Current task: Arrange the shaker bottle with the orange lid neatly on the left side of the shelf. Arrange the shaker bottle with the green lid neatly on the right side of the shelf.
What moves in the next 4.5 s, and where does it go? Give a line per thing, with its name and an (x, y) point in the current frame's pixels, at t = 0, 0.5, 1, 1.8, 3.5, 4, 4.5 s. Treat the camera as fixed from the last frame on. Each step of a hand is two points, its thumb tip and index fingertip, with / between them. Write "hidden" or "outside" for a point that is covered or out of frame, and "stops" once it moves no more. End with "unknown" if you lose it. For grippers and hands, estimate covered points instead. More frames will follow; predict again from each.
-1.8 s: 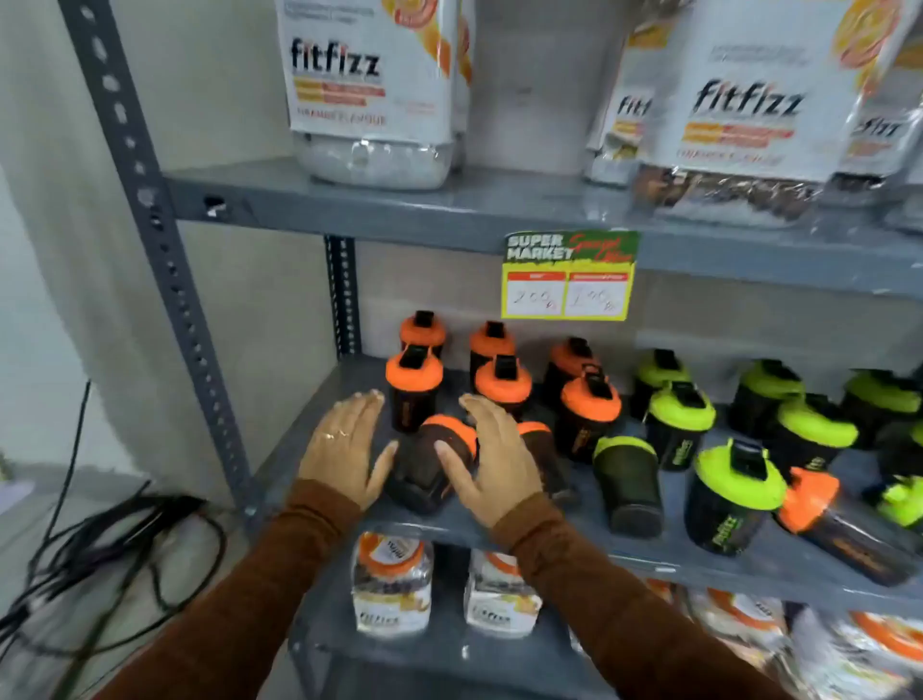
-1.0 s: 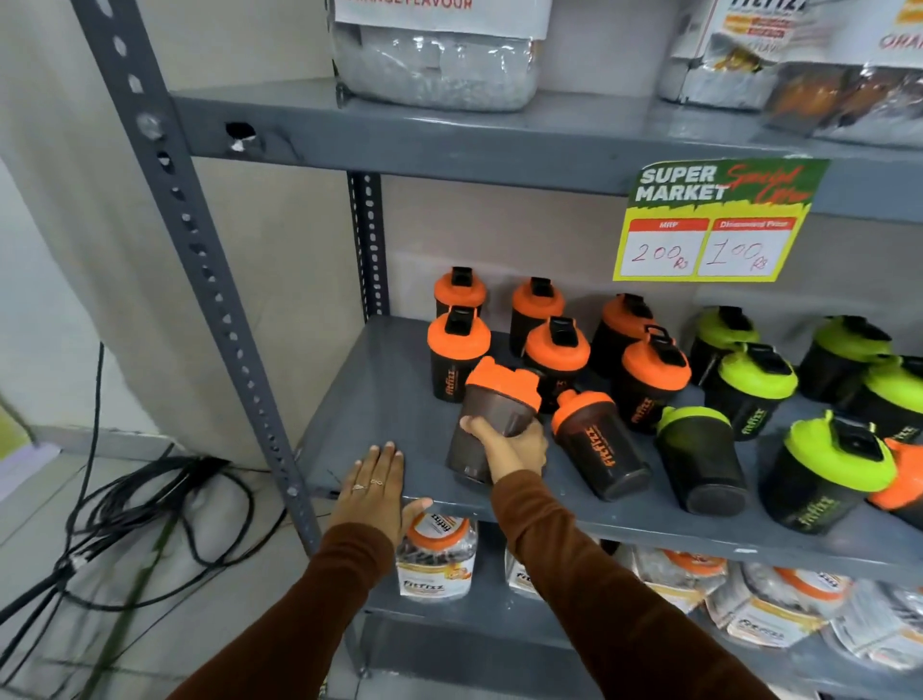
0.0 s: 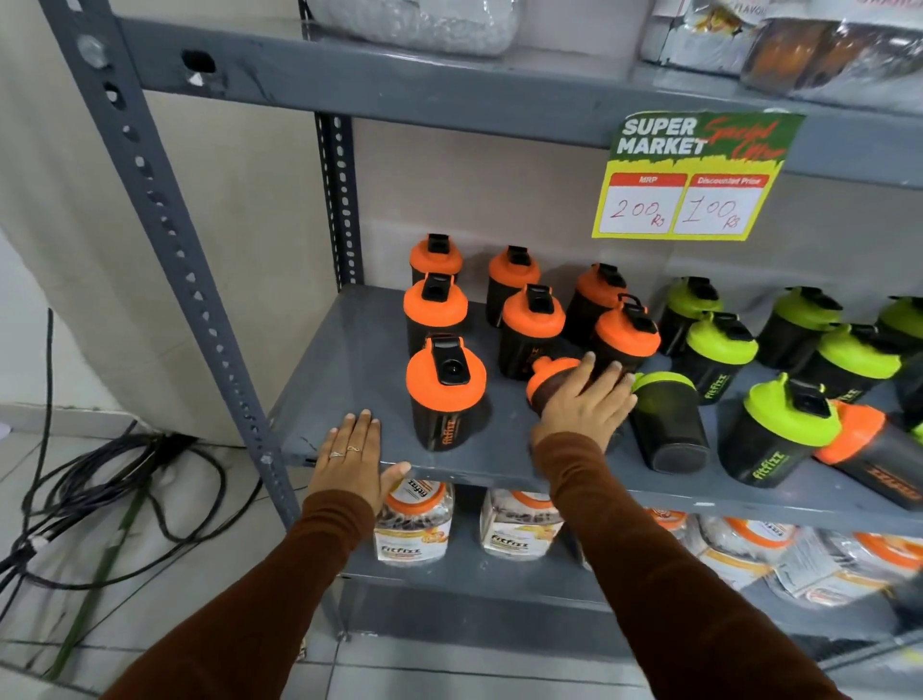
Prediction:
black shaker bottle with green lid: (668, 420) (668, 420) (664, 400) (791, 369) (870, 456) stops
black shaker bottle with orange lid: (874, 452) (874, 452) (874, 452) (874, 452) (909, 421) (794, 399) (674, 376)
left hand: (403, 456)/(371, 410) (413, 467)/(376, 453) (608, 553)/(595, 504) (655, 484)/(603, 489) (669, 482)/(601, 480) unknown
right hand: (568, 395)/(597, 357) (515, 430)/(586, 389) (645, 410)/(706, 366) (766, 411)/(841, 365) (902, 470)/outside unknown

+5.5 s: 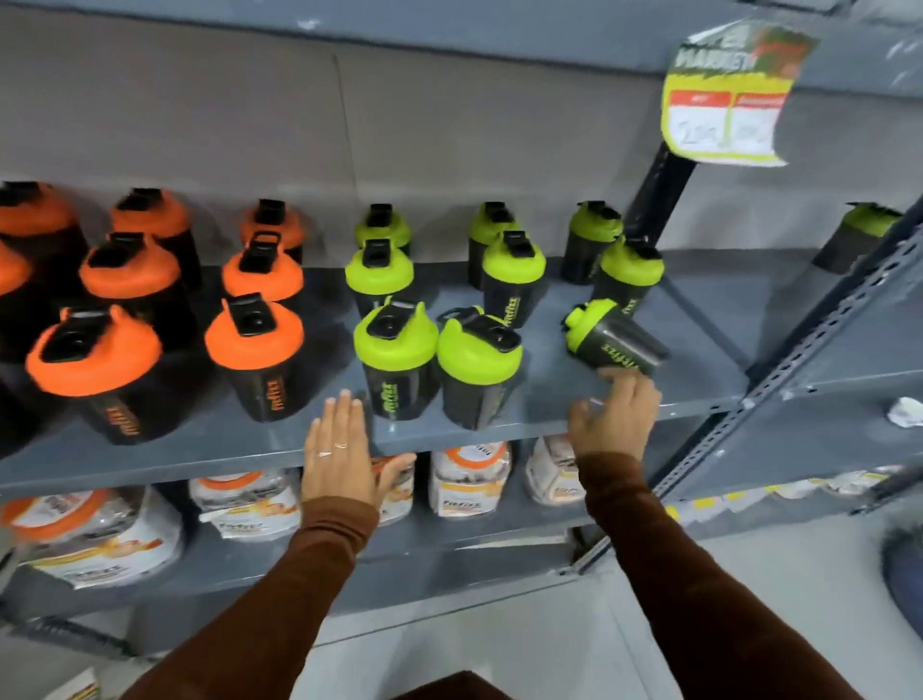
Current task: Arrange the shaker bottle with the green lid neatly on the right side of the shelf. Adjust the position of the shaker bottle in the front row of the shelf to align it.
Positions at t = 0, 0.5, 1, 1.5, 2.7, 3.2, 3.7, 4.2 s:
black shaker bottle with green lid: (477, 368) (477, 368) (477, 368) (488, 359) (551, 348) stops
black shaker bottle with green lid: (616, 341) (602, 339) (627, 339) (627, 337) (659, 342) (661, 348) (662, 346) (670, 345)
left hand: (414, 443)/(354, 418) (430, 436)/(350, 410) (464, 433)/(382, 427) (512, 394)/(455, 385) (573, 398)/(521, 368) (569, 400)/(522, 368) (568, 398)/(521, 368) (568, 406)/(519, 361)
right hand: (583, 408)/(601, 382) (607, 372)/(636, 315) (591, 377)/(647, 340) (597, 377)/(649, 340) (630, 383)/(666, 361) (635, 394)/(670, 362) (636, 393)/(667, 361) (638, 392)/(701, 360)

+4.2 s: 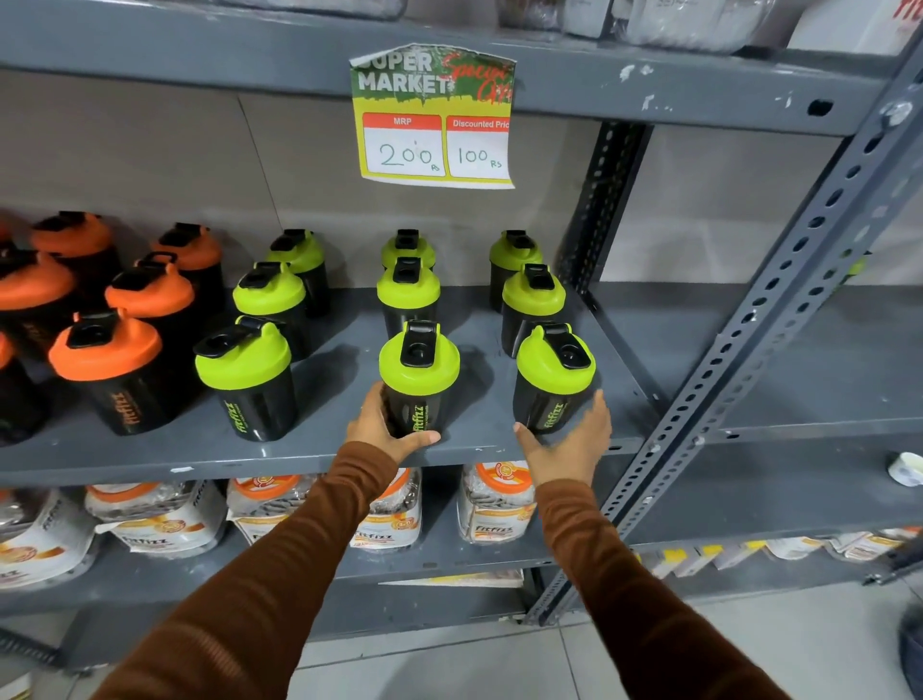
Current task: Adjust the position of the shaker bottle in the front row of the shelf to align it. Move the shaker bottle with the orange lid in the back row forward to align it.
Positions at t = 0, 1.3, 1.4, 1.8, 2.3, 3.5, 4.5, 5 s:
left hand: (440, 436)/(401, 387) (297, 433)/(230, 382) (294, 434)/(233, 387) (294, 433)/(238, 392) (145, 444)/(126, 422) (143, 442)/(121, 382) (128, 463)/(114, 393) (26, 433)/outside
right hand: (515, 426)/(588, 395) (394, 439)/(435, 389) (393, 438)/(433, 391) (390, 438)/(432, 390) (215, 447)/(292, 379) (214, 436)/(291, 385) (157, 441)/(243, 402) (81, 431)/(190, 374)

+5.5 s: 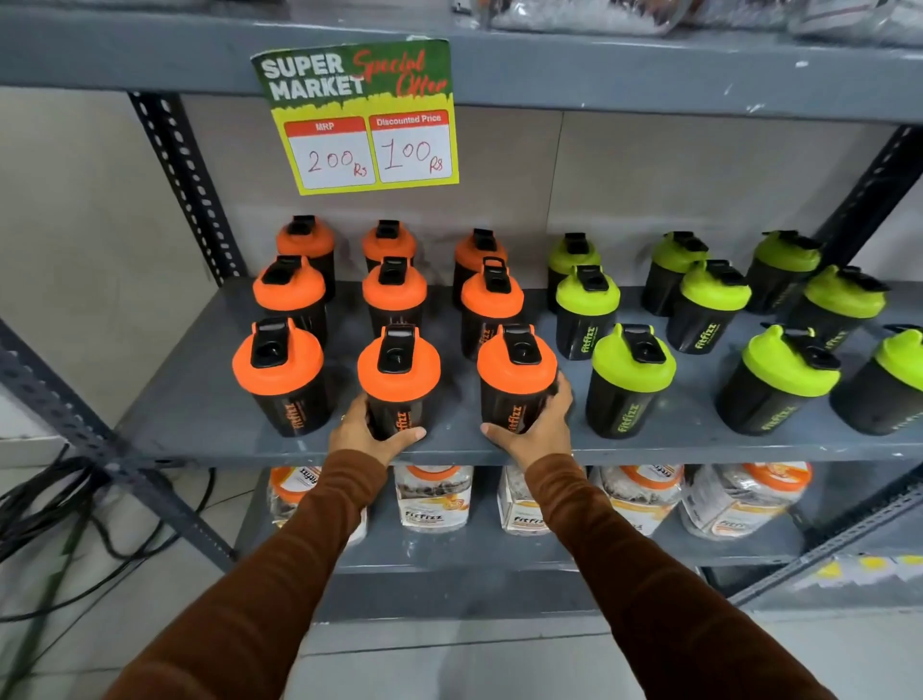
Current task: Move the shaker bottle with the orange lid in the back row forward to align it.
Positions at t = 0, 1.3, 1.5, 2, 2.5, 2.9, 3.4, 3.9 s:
left hand: (423, 429)/(384, 395) (326, 421)/(249, 397) (315, 427)/(282, 398) (295, 446)/(276, 404) (294, 446)/(277, 407) (291, 445)/(273, 404) (287, 441)/(270, 406) (273, 457)/(228, 407)
right hand: (483, 430)/(550, 373) (380, 436)/(450, 370) (381, 436)/(442, 378) (381, 430)/(421, 394) (380, 431)/(418, 397) (378, 433)/(416, 400) (376, 432)/(414, 401) (378, 452)/(428, 405)

